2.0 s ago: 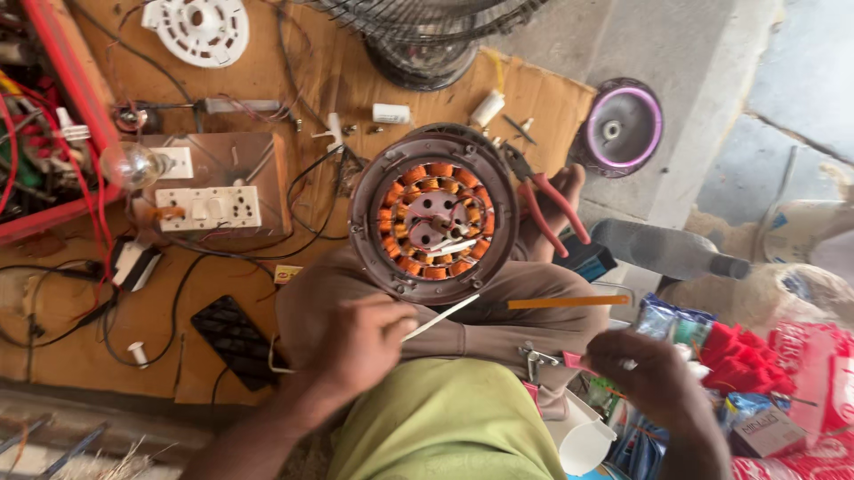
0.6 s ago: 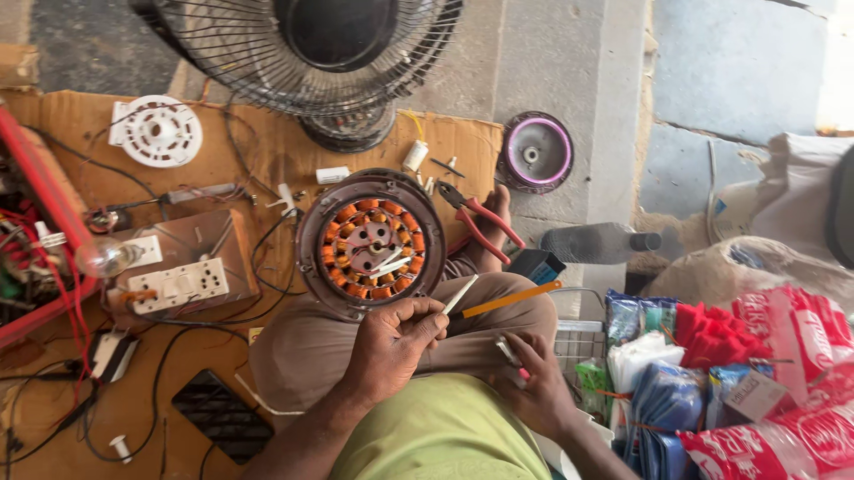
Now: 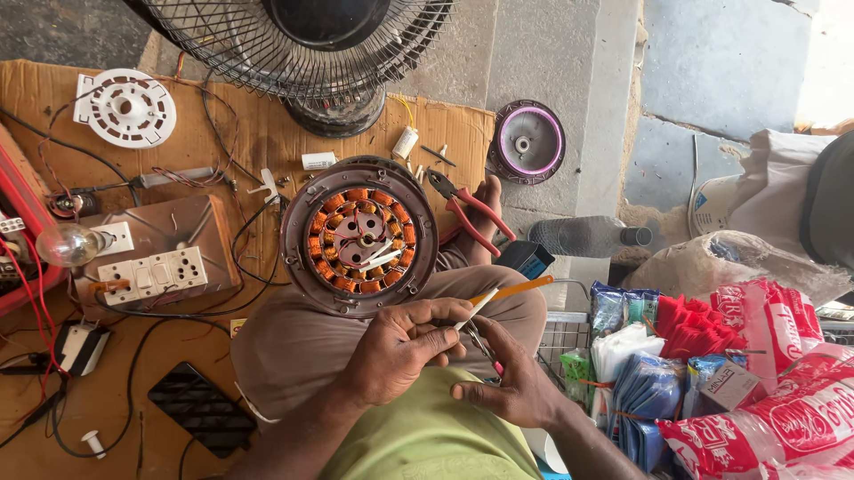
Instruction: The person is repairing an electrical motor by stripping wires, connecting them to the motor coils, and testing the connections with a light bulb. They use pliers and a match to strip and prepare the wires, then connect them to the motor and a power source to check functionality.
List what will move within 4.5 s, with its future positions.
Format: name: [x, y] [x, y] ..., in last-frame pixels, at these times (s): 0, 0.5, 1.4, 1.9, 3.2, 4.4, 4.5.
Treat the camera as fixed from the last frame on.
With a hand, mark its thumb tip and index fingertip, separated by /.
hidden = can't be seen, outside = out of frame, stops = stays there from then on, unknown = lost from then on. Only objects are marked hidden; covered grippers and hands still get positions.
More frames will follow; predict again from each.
long white insulation sleeve: [470, 313] [420, 388] [248, 427] [296, 387] [382, 326] stops
short white sleeve piece: hidden hidden [419, 306] [393, 315] hidden hidden hidden
pink-handled wire stripper: [488, 355] [493, 364] [504, 371] [479, 362] stops
left hand: [453, 334]/[467, 315] [464, 352]/[489, 331] [441, 377]/[443, 327] [414, 355]/[419, 352] [378, 290]/[381, 274] [389, 282]/[391, 270] [388, 281]/[389, 269]
right hand: [453, 396]/[465, 316] [472, 428]/[471, 319] [478, 407]/[491, 334] [466, 343]/[458, 327] [422, 295]/[409, 268] [466, 246]/[456, 259] [479, 227]/[470, 251]

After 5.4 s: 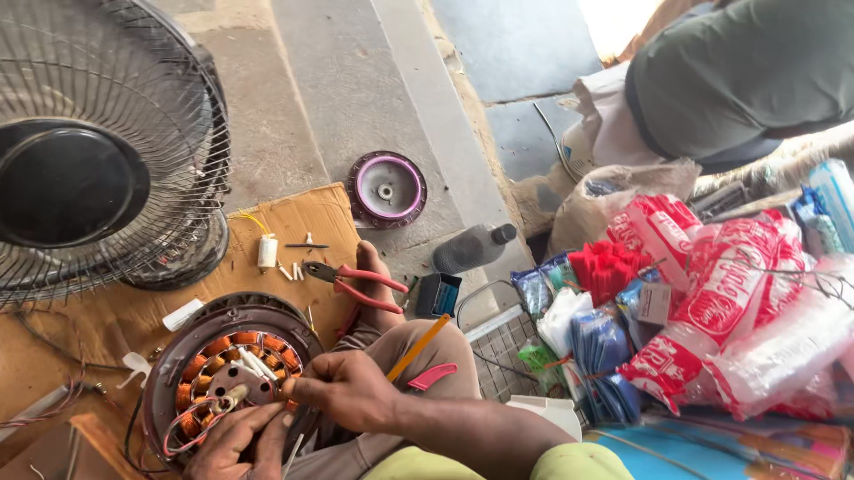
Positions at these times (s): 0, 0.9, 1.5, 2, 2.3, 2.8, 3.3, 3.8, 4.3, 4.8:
short white sleeve piece: hidden [305, 336] [312, 349] [306, 366] [304, 369] [312, 369] [292, 385] [289, 384] [287, 382] [275, 392]
fan motor with copper coils: [233, 387] [241, 361] stops
left hand: [286, 415]/[279, 400] [273, 390]/[276, 382] [261, 393]/[262, 384] [267, 396]/[268, 388] [270, 395]/[270, 388] [279, 399]/[276, 374] [267, 404]/[266, 369] [264, 402]/[256, 377] [256, 409]/[251, 385] [271, 407]/[261, 392]
right hand: [290, 386]/[301, 398] [309, 335]/[303, 303] [329, 349]/[313, 340] [320, 365]/[310, 360] [319, 367]/[307, 361] [312, 383]/[304, 376] [305, 395]/[292, 383] [314, 365]/[308, 352] [311, 379]/[302, 364] [301, 385]/[289, 374]

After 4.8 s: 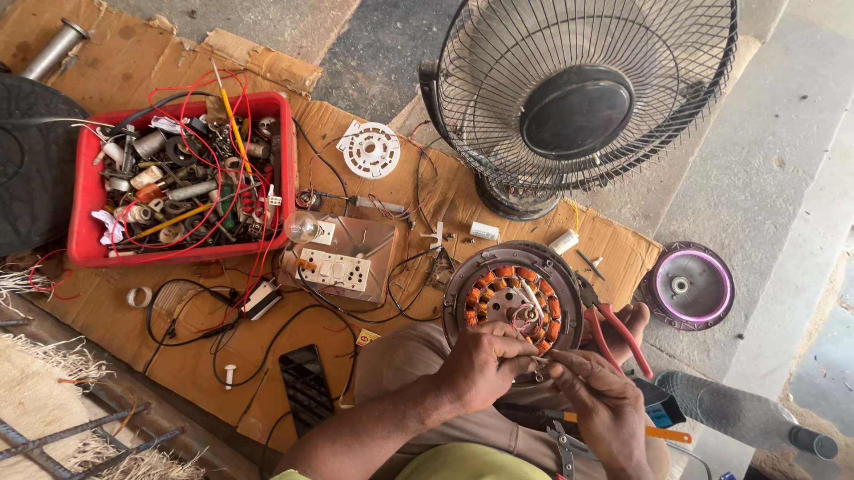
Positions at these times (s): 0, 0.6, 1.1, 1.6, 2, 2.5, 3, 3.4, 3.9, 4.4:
short white sleeve piece: [540, 359] hidden hidden [495, 323] [506, 335] [556, 336] [554, 334] [554, 338] [550, 341] [562, 346]
left hand: [535, 365]/[538, 350] [537, 373]/[540, 359] [531, 365]/[536, 353] [482, 332]/[493, 313] [496, 351]/[503, 335] [547, 345]/[548, 335] [547, 343]/[551, 333] [553, 346]/[556, 336] [552, 354]/[552, 345] [559, 351]/[563, 341]
right hand: [556, 375]/[552, 358] [540, 377]/[544, 366] [547, 373]/[554, 362] [562, 369]/[569, 348] [559, 389]/[562, 373] [554, 366]/[557, 347] [541, 372]/[550, 349] [540, 376]/[555, 353] [558, 367]/[560, 356] [563, 387]/[572, 369]

